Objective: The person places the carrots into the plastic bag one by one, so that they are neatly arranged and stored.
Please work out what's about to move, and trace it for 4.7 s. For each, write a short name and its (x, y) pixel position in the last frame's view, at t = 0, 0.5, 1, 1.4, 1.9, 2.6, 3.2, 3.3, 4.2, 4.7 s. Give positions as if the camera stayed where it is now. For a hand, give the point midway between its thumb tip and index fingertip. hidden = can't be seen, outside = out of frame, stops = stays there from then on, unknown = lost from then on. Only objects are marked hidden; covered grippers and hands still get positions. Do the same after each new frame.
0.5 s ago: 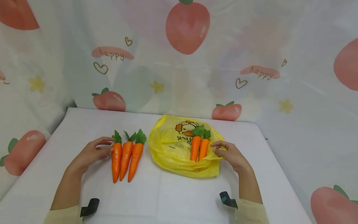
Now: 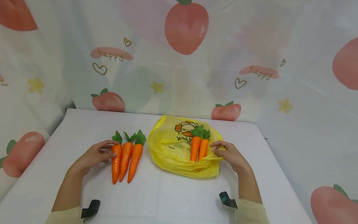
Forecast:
orange carrot with green leaves: (116, 160) (116, 161) (115, 160) (115, 158) (114, 155) (116, 150) (128, 144) (129, 144) (142, 143) (147, 144)
left hand: (125, 149) (129, 152) (128, 151) (127, 149) (126, 144) (128, 139) (139, 135) (141, 135) (153, 134) (158, 134)

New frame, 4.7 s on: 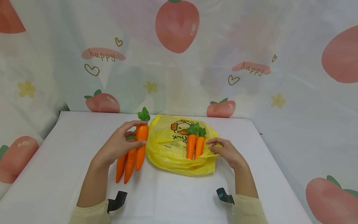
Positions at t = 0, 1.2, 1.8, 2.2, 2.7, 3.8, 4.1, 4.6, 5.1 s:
orange carrot with green leaves: (142, 143) (158, 143) (167, 144) (170, 146) (174, 146) (183, 143) (185, 143) stops
left hand: (153, 133) (171, 134) (180, 135) (183, 137) (186, 138) (195, 136) (196, 135) (195, 132) (195, 132)

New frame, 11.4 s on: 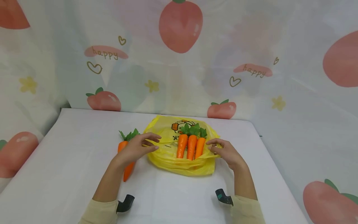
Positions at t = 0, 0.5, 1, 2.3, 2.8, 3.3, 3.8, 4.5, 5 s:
orange carrot with green leaves: (122, 147) (122, 147) (122, 147) (122, 147) (118, 157) (118, 156) (119, 156) (117, 154) (118, 151)
left hand: (167, 143) (155, 144) (143, 142) (130, 147) (132, 149) (132, 150) (132, 151) (130, 147) (131, 145)

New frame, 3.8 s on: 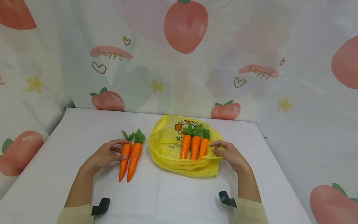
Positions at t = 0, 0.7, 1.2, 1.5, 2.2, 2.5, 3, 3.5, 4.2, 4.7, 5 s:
orange carrot with green leaves: (125, 159) (123, 157) (124, 154) (124, 153) (128, 150) (131, 148) (137, 147) (143, 147) (154, 148) (162, 149) (169, 150)
left hand: (135, 151) (134, 148) (134, 145) (135, 144) (137, 142) (141, 140) (146, 138) (153, 139) (163, 140) (171, 141) (177, 143)

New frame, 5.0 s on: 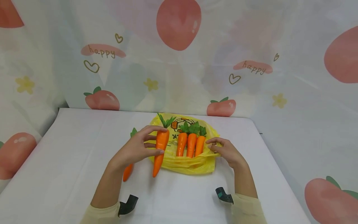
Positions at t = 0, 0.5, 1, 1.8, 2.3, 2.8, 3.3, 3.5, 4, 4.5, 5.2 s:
orange carrot with green leaves: (161, 149) (165, 150) (169, 149) (172, 146) (173, 143) (174, 140) (175, 139) (175, 138) (174, 140) (174, 141) (173, 142)
left hand: (172, 141) (178, 142) (181, 142) (183, 138) (184, 136) (185, 132) (185, 131) (184, 131) (183, 133) (183, 135) (183, 138)

